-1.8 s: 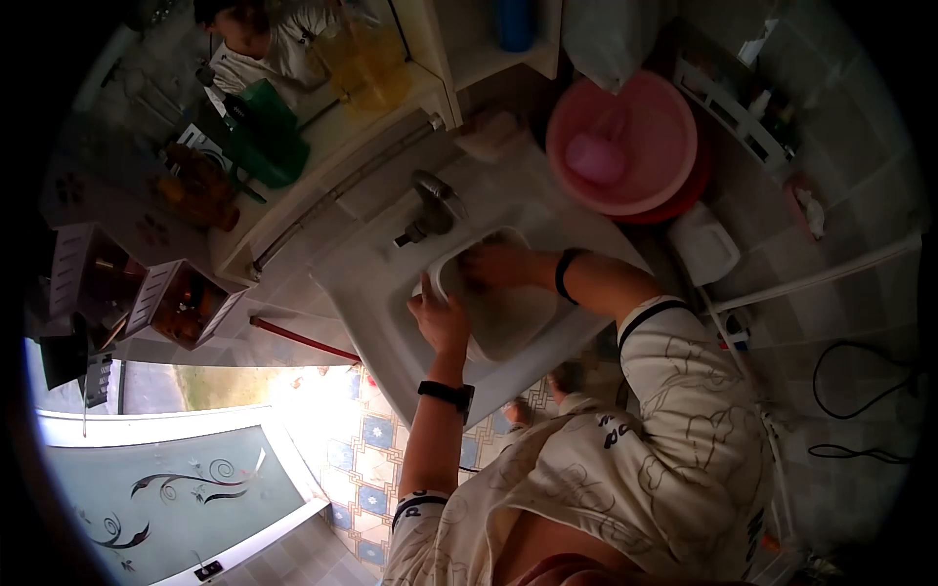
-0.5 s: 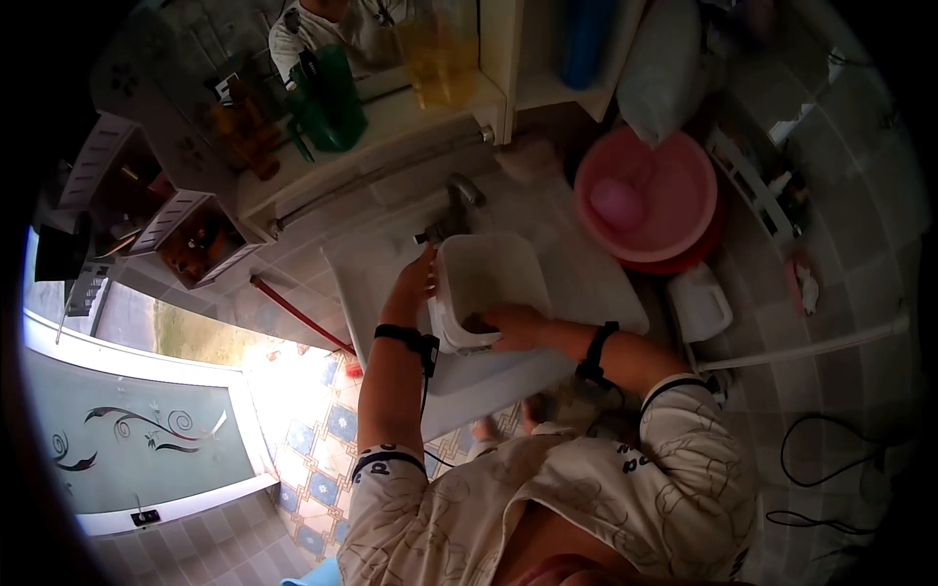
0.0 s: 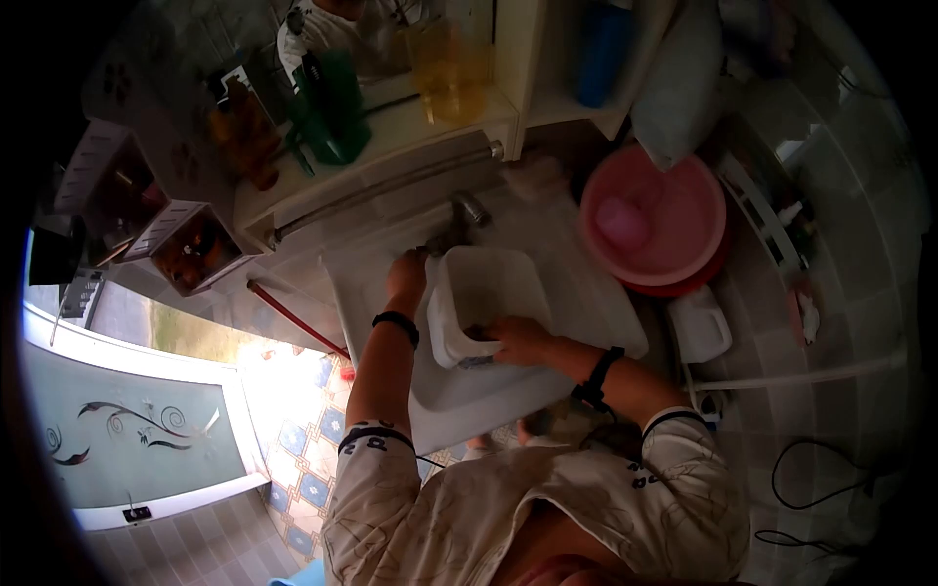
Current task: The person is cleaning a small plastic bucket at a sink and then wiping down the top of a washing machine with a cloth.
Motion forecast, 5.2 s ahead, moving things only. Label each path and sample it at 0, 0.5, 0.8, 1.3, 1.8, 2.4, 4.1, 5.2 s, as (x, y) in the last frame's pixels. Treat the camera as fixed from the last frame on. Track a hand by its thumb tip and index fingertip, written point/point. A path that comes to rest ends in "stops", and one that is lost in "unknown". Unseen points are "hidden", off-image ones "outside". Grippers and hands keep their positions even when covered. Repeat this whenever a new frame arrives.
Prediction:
small white plastic bucket: (488, 303) (484, 301) (481, 304) (496, 304) (499, 303) (498, 322) (493, 333) (487, 318)
brown cleaning cloth: (479, 333) (477, 330) (472, 332) (489, 322) (507, 310) (530, 249) (473, 275) (478, 294)
left hand: (425, 253)/(417, 251) (411, 235)/(407, 241) (430, 228)/(433, 227) (503, 241)/(503, 235) (490, 302)/(482, 297) (464, 253)/(453, 267) (451, 281)/(468, 277) (433, 281)/(445, 290)
right hand: (499, 352)/(482, 335) (494, 351)/(482, 332) (489, 353)/(480, 335) (492, 354)/(485, 333) (496, 322)/(503, 309) (534, 229)/(533, 220) (479, 273)/(472, 258) (477, 302)/(476, 296)

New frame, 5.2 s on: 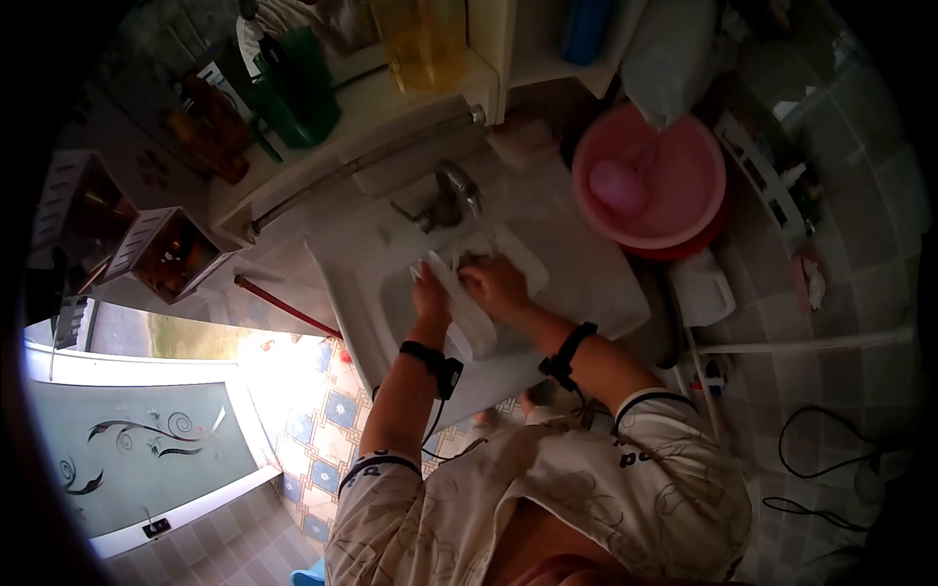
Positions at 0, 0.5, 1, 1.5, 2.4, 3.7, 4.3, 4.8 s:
small white plastic bucket: (481, 290) (474, 286) (487, 291) (514, 276) (503, 263) (474, 291) (487, 281) (485, 283)
brown cleaning cloth: (469, 267) (525, 273) (543, 266) (518, 275) (521, 320) (525, 266) (465, 293) (493, 301)
left hand: (422, 256)/(436, 264) (462, 300)/(478, 299) (447, 290)/(464, 292) (453, 274)/(479, 264) (431, 268)/(462, 260) (422, 316)/(448, 303) (437, 306)/(462, 294) (429, 298)/(467, 284)
right hand: (469, 276)/(467, 269) (526, 274)/(527, 260) (543, 235)/(539, 233) (525, 302)/(524, 289) (538, 340)/(528, 329) (525, 250)/(523, 232) (478, 310)/(461, 304) (512, 325)/(492, 319)

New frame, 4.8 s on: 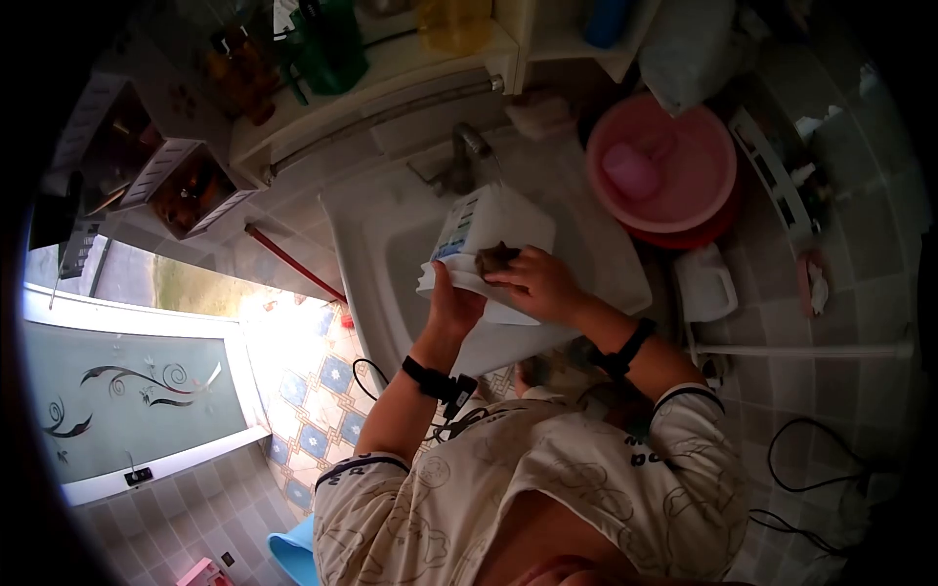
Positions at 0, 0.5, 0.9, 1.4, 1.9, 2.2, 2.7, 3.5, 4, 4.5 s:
small white plastic bucket: (490, 246) (486, 255) (495, 240) (488, 251) (489, 249) (462, 259) (473, 256) (480, 256) (482, 259) (519, 238)
brown cleaning cloth: (495, 261) (535, 269) (492, 231) (556, 247) (524, 204) (485, 229) (533, 245) (543, 236) (543, 252) (543, 273)
left hand: (433, 255)/(472, 246) (422, 266)/(455, 254) (425, 263)/(456, 246) (426, 274)/(451, 267) (438, 279)/(459, 280) (399, 241)/(397, 235) (474, 251)/(448, 225) (449, 308)/(430, 291) (462, 255)/(438, 237) (470, 214)/(475, 218)
right hand: (512, 287)/(493, 278) (540, 290)/(527, 281) (507, 257)/(484, 246) (552, 232)/(544, 214) (532, 221)/(517, 208) (492, 261)/(473, 257) (520, 216)/(511, 206) (541, 229)/(534, 223) (508, 259)/(508, 250) (519, 303)/(519, 296)

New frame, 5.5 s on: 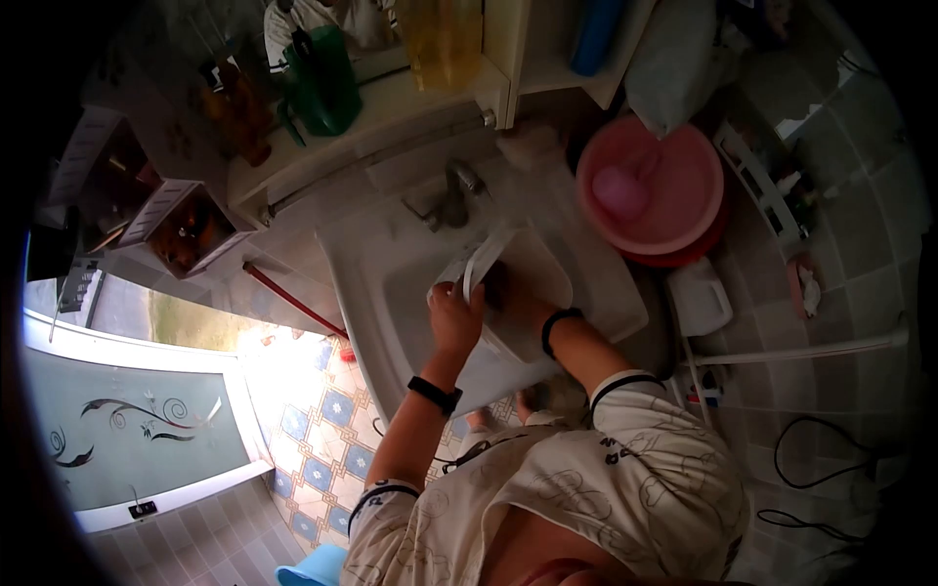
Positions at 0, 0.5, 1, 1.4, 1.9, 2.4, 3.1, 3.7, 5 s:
small white plastic bucket: (501, 290) (502, 291) (488, 300) (469, 308) (457, 307) (455, 293) (361, 309) (367, 269) (357, 303)
brown cleaning cloth: (495, 284) (497, 320) (514, 286) (555, 279) (523, 279) (542, 277) (523, 271) stops
metal faucet lever: (416, 211) (416, 211) (416, 211) (416, 211) (416, 211) (416, 211) (416, 211) (427, 216) (390, 244)
left hand: (480, 286)/(464, 273) (478, 293)/(464, 275) (484, 308)/(496, 275) (446, 318)/(446, 288) (517, 353)/(516, 319) (352, 326)/(353, 317) (326, 348)/(342, 331) (309, 297)/(326, 295) (336, 332)/(314, 303)
right hand: (489, 289)/(478, 278) (499, 316)/(492, 313) (509, 256)/(511, 247) (568, 240)/(570, 235) (506, 269)/(504, 263) (528, 277)/(517, 281) (456, 279)/(453, 295) (424, 237)/(422, 219) (467, 288)/(464, 297)

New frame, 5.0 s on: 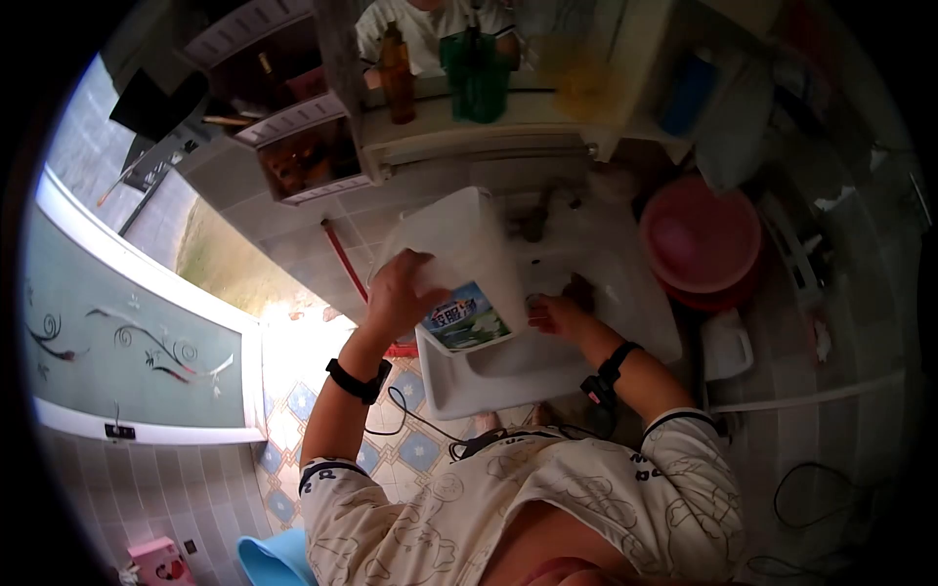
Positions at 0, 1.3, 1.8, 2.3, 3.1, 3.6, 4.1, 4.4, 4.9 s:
small white plastic bucket: (454, 271) (460, 232) stops
brown cleaning cloth: (577, 294) (563, 301) (556, 279) (581, 290) (582, 284) (559, 284) (576, 304) (559, 290) (559, 276)
metal faucet lever: (513, 221) hidden hidden (530, 208) (510, 223) (524, 216) stops
left hand: (440, 286)/(426, 255) (560, 358)/(545, 320) (538, 315)/(534, 321) (540, 225)/(531, 204) (517, 230)/(513, 225) (566, 275)/(575, 274) (586, 301)/(585, 286) (564, 302)/(562, 287) (568, 264)/(567, 262)
right hand: (535, 292)/(529, 301) (563, 286)/(567, 273) (575, 286)/(568, 262) (584, 294)/(583, 271) (593, 276)/(590, 264) (549, 298)/(552, 288) (572, 275)/(576, 279) (567, 274)/(571, 270) (570, 281)/(564, 271)

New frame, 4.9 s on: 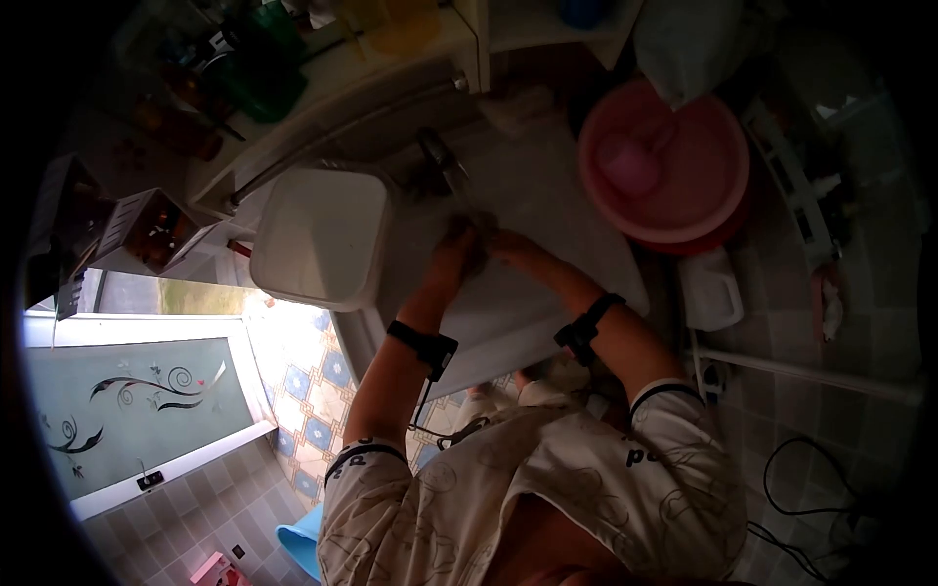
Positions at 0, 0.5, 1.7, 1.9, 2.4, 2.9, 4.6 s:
brown cleaning cloth: (471, 242) (476, 250) (501, 260) (499, 234) (491, 233) (470, 231) (465, 260)
left hand: (475, 230)/(477, 224) (449, 239)/(445, 231) (471, 219)/(467, 224) (490, 223)/(486, 242) (479, 230)/(481, 234) (427, 241)/(443, 228) (452, 246)/(468, 243)
right hand: (486, 245)/(482, 230) (498, 230)/(504, 232) (488, 219)/(497, 235) (495, 208)/(494, 229) (484, 221)/(493, 241) (514, 189)/(515, 195) (457, 263)/(467, 256)

